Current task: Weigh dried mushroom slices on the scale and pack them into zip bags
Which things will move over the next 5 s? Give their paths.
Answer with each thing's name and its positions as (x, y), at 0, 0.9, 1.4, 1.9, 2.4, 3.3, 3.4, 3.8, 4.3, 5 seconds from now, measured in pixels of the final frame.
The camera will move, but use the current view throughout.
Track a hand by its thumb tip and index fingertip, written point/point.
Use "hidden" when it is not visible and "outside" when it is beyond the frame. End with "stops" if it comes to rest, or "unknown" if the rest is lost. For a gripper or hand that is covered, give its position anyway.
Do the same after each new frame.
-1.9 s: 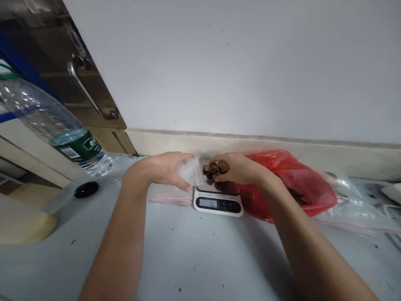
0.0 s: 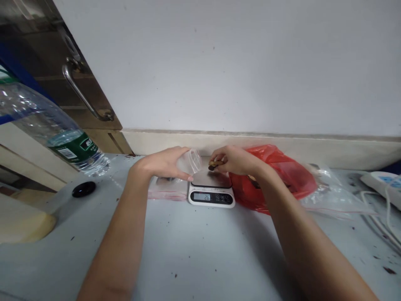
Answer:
clear zip bag: (185, 166) (203, 173) (223, 155) (222, 158) (219, 170) (227, 173) (228, 170) (231, 169) (227, 175) (221, 163)
portion of dried mushroom slices: hidden (207, 184) (225, 172) (226, 172) (220, 183) (229, 181) (225, 180) (225, 176) (229, 186) (224, 174)
left hand: (194, 179)/(196, 155) (219, 166)/(226, 155) (219, 150)/(213, 145) (220, 138)/(206, 140) (226, 137)/(216, 147) (229, 147)/(230, 156) (228, 145)/(226, 154) (227, 145)/(227, 156) (229, 148)/(222, 166) (208, 140)/(200, 154)
right hand: (221, 169)/(210, 169) (225, 159)/(235, 160) (237, 140)/(260, 144) (239, 151)/(257, 149) (220, 151)/(229, 158) (223, 157)/(239, 161) (226, 157)/(239, 162) (224, 153)/(238, 159) (228, 158)/(235, 163) (235, 153)/(250, 161)

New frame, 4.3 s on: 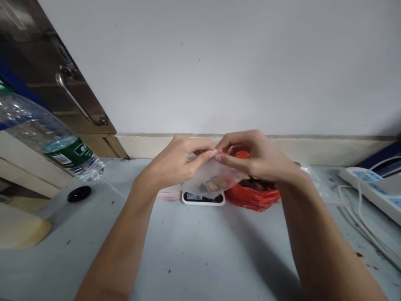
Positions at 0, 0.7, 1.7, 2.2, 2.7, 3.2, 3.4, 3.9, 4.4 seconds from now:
clear zip bag: (212, 176) (207, 162) hidden (327, 167) (304, 180) stops
portion of dried mushroom slices: (213, 185) (209, 175) (227, 175) hidden hidden hidden hidden hidden hidden
portion of dried mushroom slices: hidden hidden hidden hidden hidden hidden hidden (259, 159) (212, 152)
left hand: (213, 151)/(208, 167) (195, 144)/(188, 157) (246, 133)/(240, 146) (275, 192)/(263, 196) (252, 189)/(246, 191) (238, 186)/(234, 187) (235, 184)/(232, 185) (208, 168)/(206, 166) (201, 168)/(202, 152)
right hand: (213, 160)/(219, 164) (218, 155)/(234, 161) unknown

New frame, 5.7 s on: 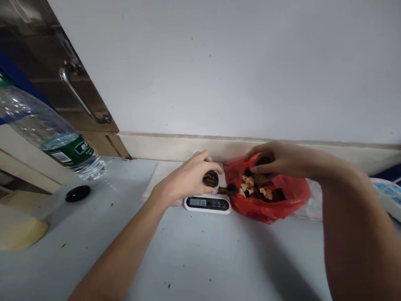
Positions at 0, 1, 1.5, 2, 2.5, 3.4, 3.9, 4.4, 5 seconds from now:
clear zip bag: hidden hidden hidden hidden (165, 184) (197, 165) (183, 162) (178, 173) (178, 173)
left hand: (214, 190)/(221, 177) (213, 161)/(216, 164) (193, 179)/(193, 177) (158, 188)/(170, 185) (159, 177)/(170, 173) (195, 155)/(195, 136) (187, 179)/(188, 148) (178, 186)/(182, 163) (176, 187)/(181, 164)
right hand: (250, 172)/(244, 172) (255, 164)/(251, 165) (267, 160)/(260, 160) (262, 188)/(259, 189) (213, 163)/(220, 170) (198, 161)/(204, 170) (204, 162)/(206, 155) (207, 177)/(202, 167) (218, 168)/(214, 173)

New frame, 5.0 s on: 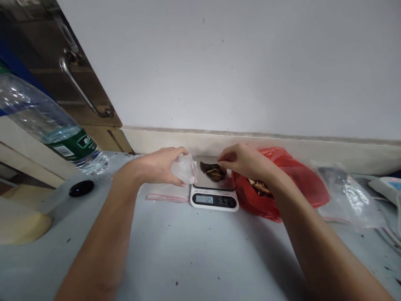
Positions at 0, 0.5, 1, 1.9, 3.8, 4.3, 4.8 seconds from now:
clear zip bag: (183, 169) (185, 170) (187, 172) (189, 175) (208, 199) (208, 197) (198, 184)
left hand: (182, 183)/(187, 160) (183, 185)/(189, 163) (186, 187)/(191, 162) (191, 191)/(195, 166) (209, 220)/(214, 193) (210, 217)/(217, 190) (199, 202)/(205, 178)
right hand: (225, 164)/(220, 170) (216, 175)/(213, 168) (223, 176)/(215, 168) (225, 175)/(223, 177) (260, 158)/(263, 164) (285, 181)/(287, 182) (283, 182)/(286, 184)

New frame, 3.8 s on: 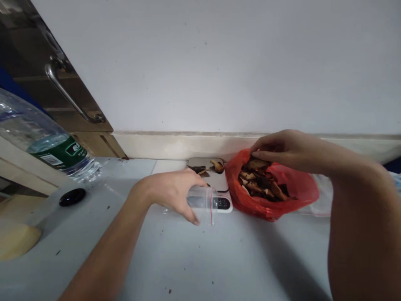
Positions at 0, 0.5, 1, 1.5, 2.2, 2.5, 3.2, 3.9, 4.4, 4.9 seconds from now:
clear zip bag: (200, 202) (201, 200) (191, 188) (192, 189) (191, 187) (190, 187) (188, 185) (188, 186) (181, 182) (175, 178)
left hand: (201, 225)/(207, 195) (202, 221)/(209, 193) (190, 206)/(197, 180) (192, 206)/(198, 182) (185, 202)/(196, 180) (186, 202)/(197, 177) (187, 201)/(194, 175) (186, 202)/(193, 177) unknown
right hand: (250, 158)/(253, 164) (277, 180)/(279, 181) (275, 181)/(277, 183) unknown

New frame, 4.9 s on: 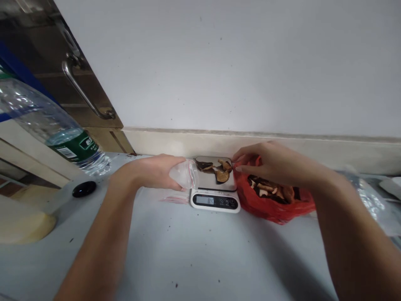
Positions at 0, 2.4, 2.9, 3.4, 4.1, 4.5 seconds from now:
clear zip bag: (183, 175) hidden (185, 174) (189, 178) (214, 176) (217, 170)
portion of dried mushroom slices: (214, 169) (210, 168) (217, 172) (215, 162) (211, 190) (212, 187)
right hand: (239, 167)/(233, 168) (212, 173)/(199, 160) (231, 174)/(210, 176) (224, 163)/(203, 166) (218, 157)/(237, 161) (232, 149)/(248, 156)

